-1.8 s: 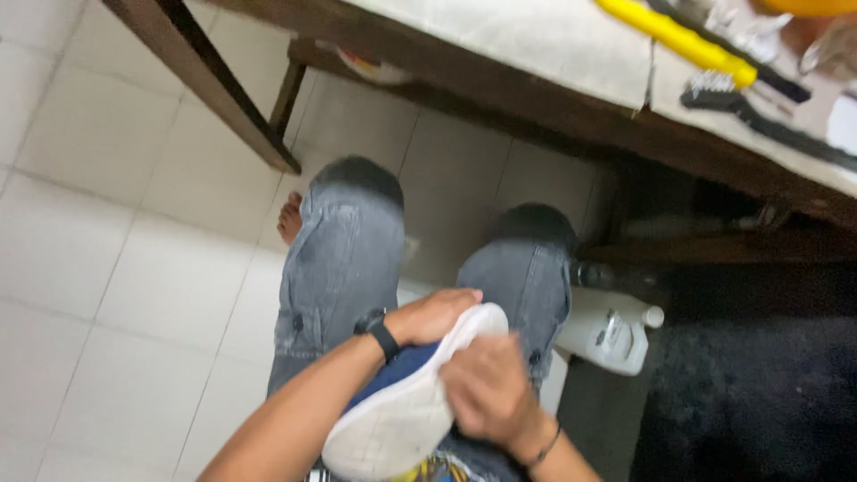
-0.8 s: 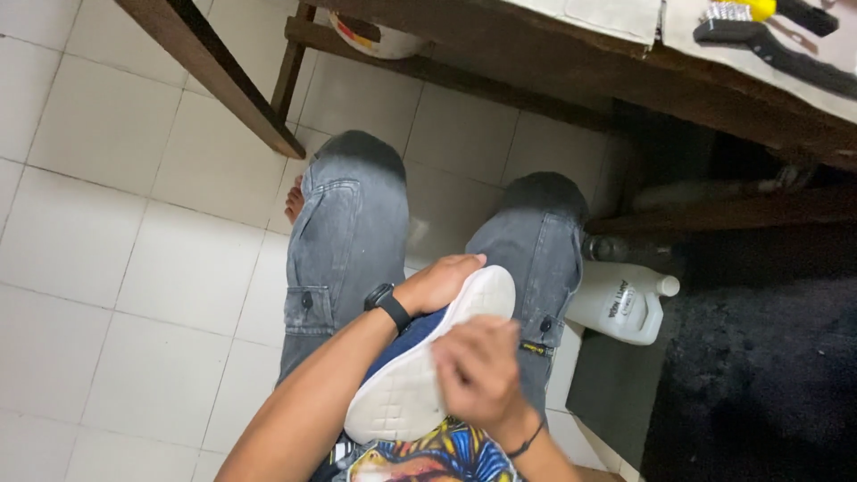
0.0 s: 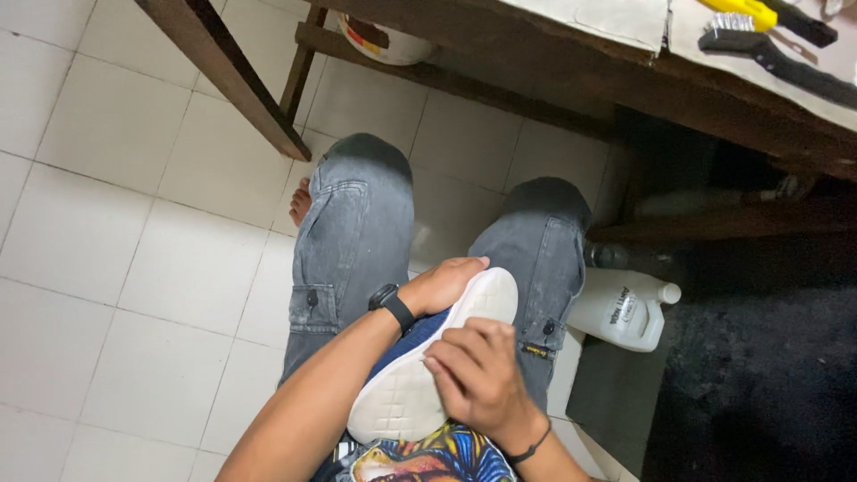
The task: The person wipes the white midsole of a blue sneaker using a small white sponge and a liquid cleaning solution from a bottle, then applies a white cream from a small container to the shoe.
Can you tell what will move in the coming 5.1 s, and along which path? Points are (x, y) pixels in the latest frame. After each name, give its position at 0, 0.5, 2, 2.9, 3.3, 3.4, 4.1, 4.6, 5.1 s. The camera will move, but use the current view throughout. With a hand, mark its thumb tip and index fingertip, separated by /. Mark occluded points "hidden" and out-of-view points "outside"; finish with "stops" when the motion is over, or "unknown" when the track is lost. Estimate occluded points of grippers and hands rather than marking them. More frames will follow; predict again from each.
blue sneaker with white sole: (423, 361) (422, 361) (432, 355) (433, 349) (436, 348) (430, 359) (444, 349) (435, 350) (435, 350)
small white cleaning pad: (427, 360) hidden hidden hidden hidden hidden hidden (371, 379) (384, 374)
right hand: (436, 353)/(440, 351) (440, 355)/(445, 356) (406, 371)/(408, 373) (377, 390)/(380, 382) (376, 404)/(374, 396) (393, 378)/(394, 376) (344, 426)/(343, 424) (368, 397)/(374, 392) (386, 396)/(384, 395)

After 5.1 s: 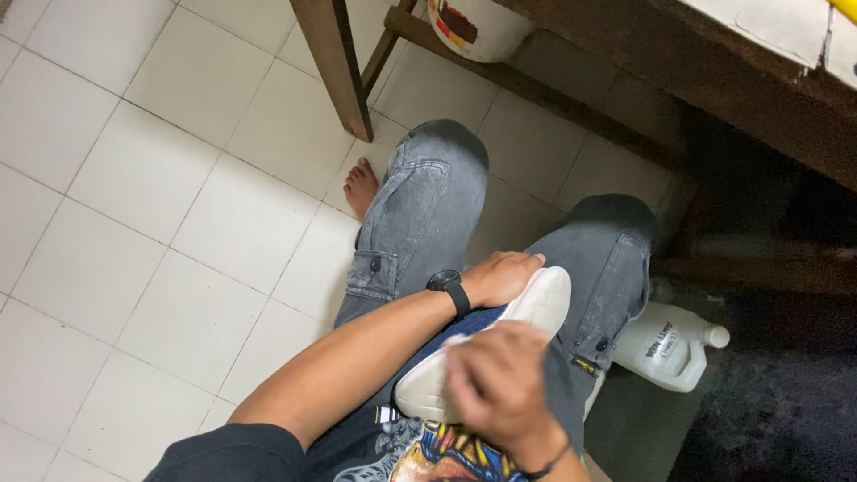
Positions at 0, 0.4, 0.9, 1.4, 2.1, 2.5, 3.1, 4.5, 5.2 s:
small white cleaning pad: (453, 341) (416, 359) hidden hidden hidden hidden hidden (586, 338) (528, 327)
left hand: (541, 256)/(525, 283) (539, 257)/(531, 277) (541, 254)/(531, 280) (541, 255)/(526, 283) (542, 266)/(530, 280) (548, 261)/(549, 266) (548, 261)/(549, 273) (546, 262)/(550, 263) (550, 258)/(551, 267)
right hand: (452, 362)/(449, 361) (413, 371)/(418, 371) (404, 394)/(404, 396) (412, 386)/(415, 387) (477, 360)/(485, 370) (482, 358)/(481, 358) (470, 361)/(475, 362) (578, 339)/(575, 341) (521, 331)/(522, 337)

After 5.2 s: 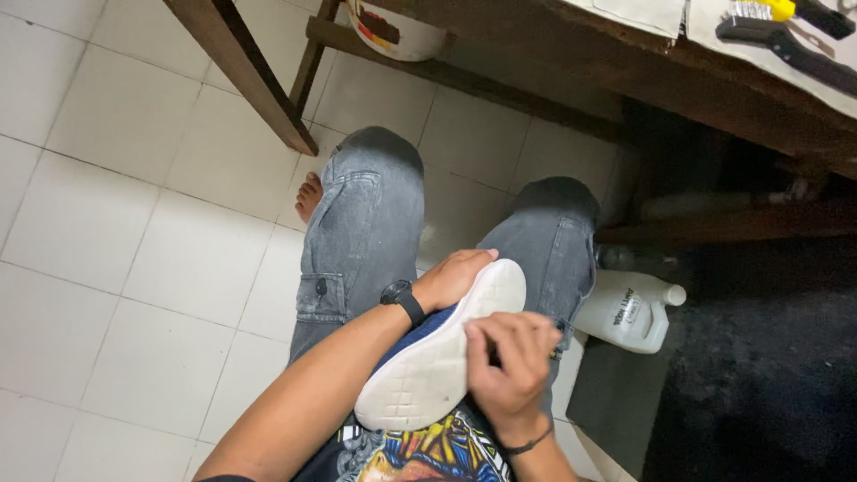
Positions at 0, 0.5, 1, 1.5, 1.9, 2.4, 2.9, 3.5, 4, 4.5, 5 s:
blue sneaker with white sole: (437, 348) (434, 352) (433, 351) (446, 347) (470, 331) (488, 321) (469, 337) (452, 332) (450, 327) (492, 292) (503, 280)
small white cleaning pad: (469, 324) (454, 372) (529, 269) (537, 267) (544, 265) hidden hidden (563, 346) (610, 311) outside outside
left hand: (494, 248)/(500, 255) (488, 258)/(497, 253) (487, 259)/(498, 261) (492, 265)/(492, 270) (509, 255)/(503, 276) (519, 253)/(520, 278) (520, 253)/(520, 280) (495, 254)/(511, 252) (485, 266)/(500, 247) (493, 260)/(508, 252) (499, 244)/(521, 255)
right hand: (462, 329)/(464, 335) (457, 364)/(465, 379) (526, 278)/(526, 286) (519, 276)/(518, 280) (547, 273)/(545, 279) (552, 303)/(548, 315) (564, 305)/(559, 314) (576, 348)/(559, 349) (622, 320)/(628, 302) outside outside

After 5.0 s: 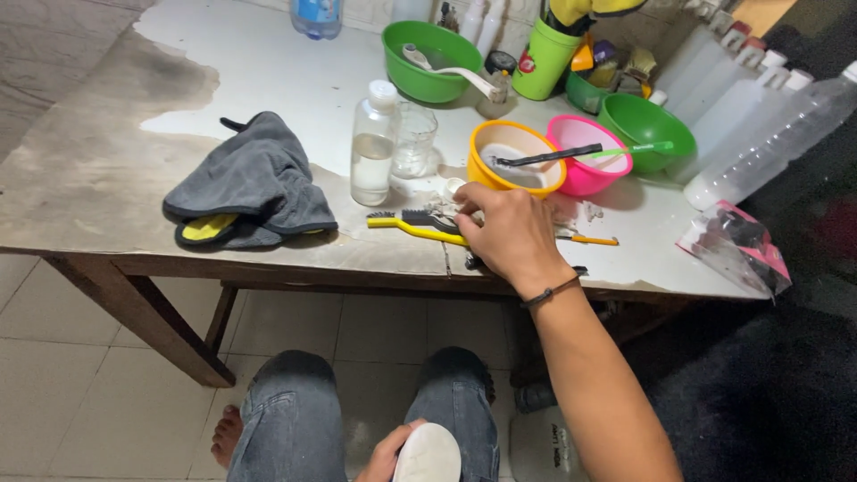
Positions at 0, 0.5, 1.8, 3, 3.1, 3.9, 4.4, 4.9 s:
blue sneaker with white sole: (427, 458) (420, 461) outside outside outside outside stops
small white cleaning pad: (455, 191) (508, 264) hidden (352, 393) (363, 398) outside outside outside
left hand: (414, 422)/(436, 426) (414, 431)/(429, 435) (343, 476)/(327, 428) (296, 407)/(284, 443) (311, 437)/(284, 475) outside outside outside
right hand: (466, 213)/(462, 199) (527, 262)/(511, 247) (387, 374)/(392, 382) (352, 398)/(359, 389) (368, 401)/(375, 385) outside outside/(374, 473) outside

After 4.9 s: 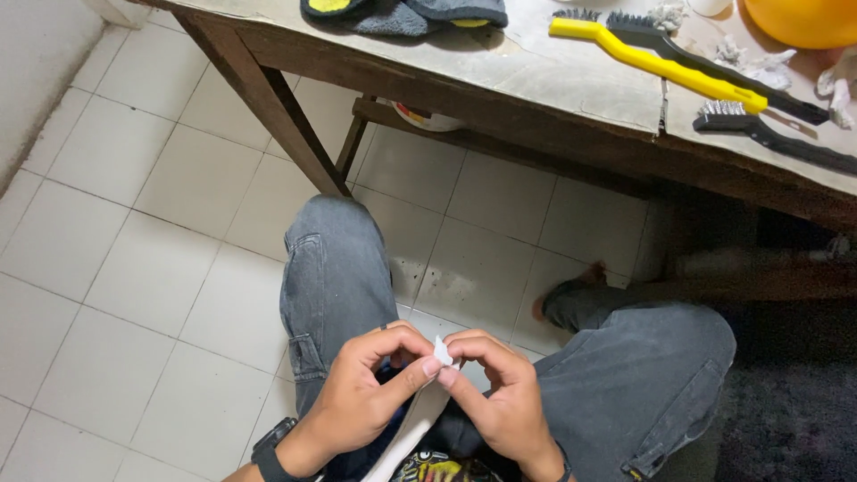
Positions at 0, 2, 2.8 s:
pink and clear plastic packet: hidden (763, 377) (583, 358)
right hand: (441, 374)/(442, 362) outside/(854, 461) (510, 427)/(562, 350)

